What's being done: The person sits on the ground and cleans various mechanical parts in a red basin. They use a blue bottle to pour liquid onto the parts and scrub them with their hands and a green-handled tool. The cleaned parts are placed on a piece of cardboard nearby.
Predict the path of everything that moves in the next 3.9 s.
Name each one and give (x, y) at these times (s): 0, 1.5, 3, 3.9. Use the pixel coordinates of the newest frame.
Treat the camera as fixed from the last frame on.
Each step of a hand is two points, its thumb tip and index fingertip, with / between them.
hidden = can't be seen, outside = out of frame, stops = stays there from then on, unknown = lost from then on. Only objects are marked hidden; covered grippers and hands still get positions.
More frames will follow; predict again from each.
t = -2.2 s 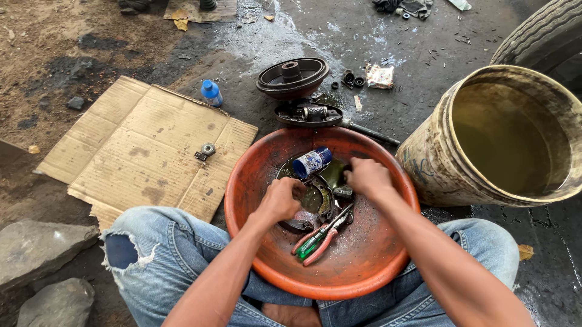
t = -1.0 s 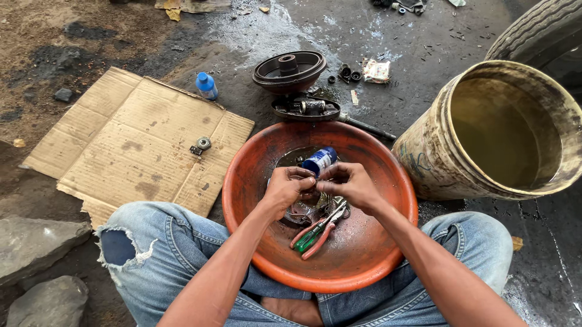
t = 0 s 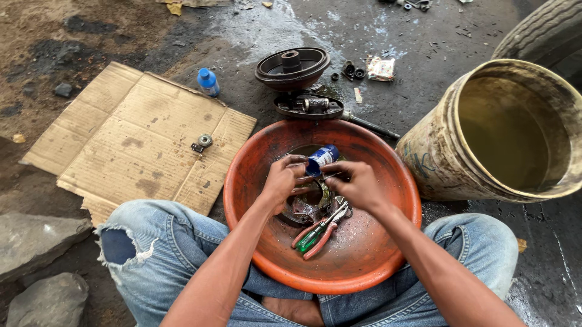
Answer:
curved brake shoes with springs: (306, 204) (308, 202) (284, 199) (290, 177)
small dark U-shaped metal clip: (320, 177) (187, 170) stops
left hand: (305, 166)/(308, 162) (308, 188)/(306, 182) (263, 193)/(264, 164) (314, 217)/(315, 185)
right hand: (328, 181)/(322, 169) (258, 147)/(255, 140) (362, 199)/(353, 195) (364, 190)/(363, 183)

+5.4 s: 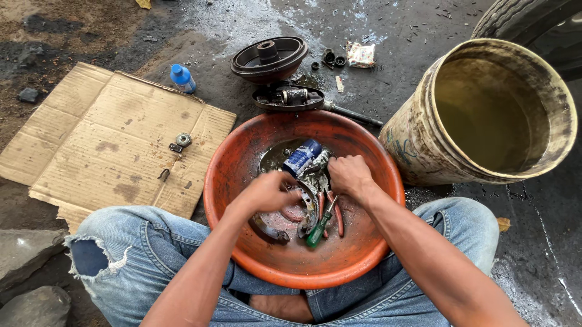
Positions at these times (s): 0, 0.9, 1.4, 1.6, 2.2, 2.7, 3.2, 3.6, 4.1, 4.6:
red-handled pliers: (330, 205) (330, 205) (330, 205) (330, 205) (330, 205) (339, 185) (343, 174) (318, 180) (332, 198) (343, 213)
green-handled screwdriver: (321, 223) (321, 223) (321, 223) (321, 223) (321, 223) (337, 206) (304, 227) stops
curved brake shoes with springs: (286, 214) (293, 220) (292, 213) (293, 213) (282, 209) (281, 204) (290, 211) (281, 227) (281, 194) (281, 194)
left hand: (302, 194)/(295, 181) (291, 211)/(279, 202) (284, 206)/(284, 194) (275, 205)/(283, 196) (293, 189)/(289, 181) (295, 201)/(281, 195) (299, 205)/(285, 199) (301, 199)/(288, 195) (273, 172)/(273, 165) (281, 181)/(279, 157)
right hand: (340, 178)/(341, 175) (339, 179)/(326, 160) (337, 173)/(330, 162) (335, 174)/(319, 157) (336, 169)/(323, 153) (360, 159)/(359, 159) (365, 148)/(373, 143) (328, 169)/(328, 164) (318, 177)/(306, 152) (336, 179)/(331, 164)

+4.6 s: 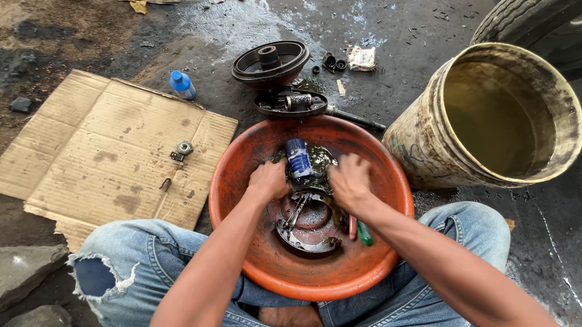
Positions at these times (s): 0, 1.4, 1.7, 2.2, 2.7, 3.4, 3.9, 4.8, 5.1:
red-handled pliers: (352, 223) (340, 238) (333, 219) (333, 219) (333, 219) (333, 219) (333, 219) (343, 244) (338, 254)
curved brake shoes with springs: (309, 221) (309, 221) (309, 221) (309, 221) (309, 221) (309, 221) (309, 221) (316, 231) (318, 239)
handful of small metal washers, nuts and clips: hidden hidden hidden hidden (268, 175) (288, 191) (296, 184) (268, 179) hidden
left hand: (286, 189)/(282, 164) (271, 191)/(269, 186) (265, 197)/(262, 186) (257, 170)/(259, 160) (266, 165)/(269, 160) (292, 165)/(297, 173) (287, 166)/(301, 172) (262, 155)/(266, 165) (284, 162)/(282, 177)
right hand: (341, 187)/(336, 171) (350, 218)/(349, 197) (346, 175)/(335, 156) (324, 170)/(299, 163) (333, 174)/(328, 171) (349, 190)/(348, 183) (320, 163)/(317, 160) (350, 218)/(356, 208) (349, 231)/(359, 220)

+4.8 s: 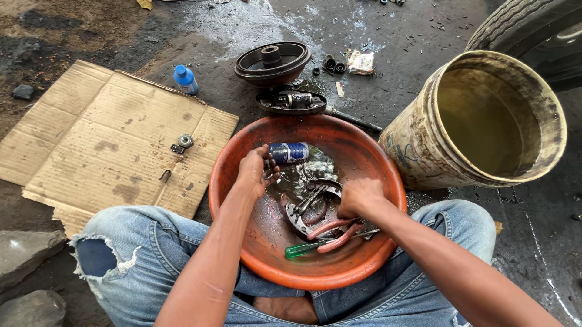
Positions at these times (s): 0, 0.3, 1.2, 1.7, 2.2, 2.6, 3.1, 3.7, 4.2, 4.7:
red-handled pliers: (341, 232) (336, 238) (320, 198) stops
curved brake shoes with springs: (318, 209) (321, 217) (329, 216) (327, 215) (327, 214) (325, 212) (325, 213) (325, 212) (323, 209) (324, 203)
left hand: (264, 146)/(268, 156) (284, 154)/(282, 168) (305, 212)/(308, 197) (302, 210)/(306, 204) (301, 212)/(302, 205) (301, 208)/(308, 201) (299, 209)/(303, 206) (302, 207)/(303, 203) (299, 203)/(298, 200) (299, 203)/(294, 199)
right hand: (347, 209)/(353, 200) (347, 220)/(355, 211) (306, 168)/(311, 144) (308, 169)/(303, 154) (303, 173)/(302, 156) (313, 173)/(313, 165) (314, 178)/(315, 170) (311, 179)/(314, 171) (316, 169)/(311, 165) (327, 161)/(329, 163)

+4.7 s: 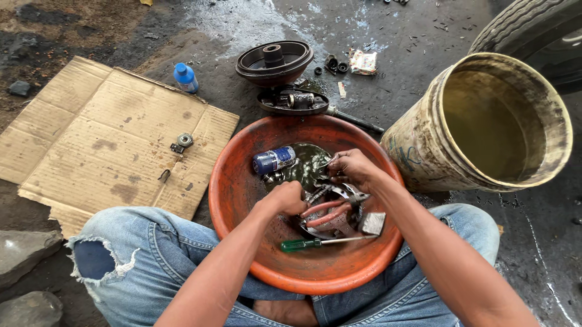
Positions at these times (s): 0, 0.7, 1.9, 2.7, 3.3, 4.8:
curved brake shoes with springs: (330, 210) (315, 214) stops
handful of small metal washers, nuts and clips: hidden (296, 177) hidden (299, 184) (293, 176) (274, 157)
left hand: (302, 206)/(296, 202) (296, 157)/(309, 167) (311, 205)/(309, 199) (306, 172)/(305, 182) (292, 156)/(307, 161) (249, 127)/(287, 128)
right hand: (330, 165)/(332, 167) (314, 169)/(304, 158) (319, 181)/(310, 163) (331, 180)/(330, 177) (334, 153)/(322, 150) (308, 179)/(294, 174)

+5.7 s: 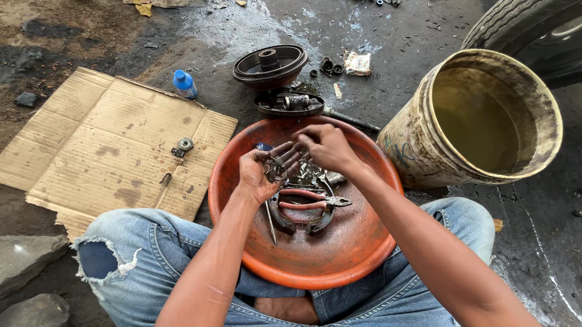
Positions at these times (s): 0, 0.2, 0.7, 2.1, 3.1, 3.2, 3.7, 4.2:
dark blue bottle with white label: (268, 151) (287, 160) (281, 139) stops
red-handled pliers: (314, 200) (314, 200) (314, 200) (314, 227) (306, 204) stops
curved brake shoes with springs: (301, 207) (301, 207) (298, 209) (310, 231) (299, 209) stops
handful of small metal washers, nuts and clips: (274, 168) (259, 164) (249, 153) (257, 162) (254, 167) (255, 168) (258, 169) (282, 176)
left hand: (266, 154)/(288, 145) (253, 148)/(267, 139) (245, 136)/(260, 124) (246, 147)/(272, 132) (252, 155)/(258, 147) (253, 154)/(258, 147) (256, 155)/(263, 148) (280, 161)/(296, 157)
right hand: (300, 137)/(296, 135) (290, 173)/(299, 156) (270, 201)/(270, 182) (311, 204)/(328, 202) (290, 164)/(287, 158) (292, 176)/(292, 160) (290, 169)/(288, 164) (319, 147)/(312, 147)

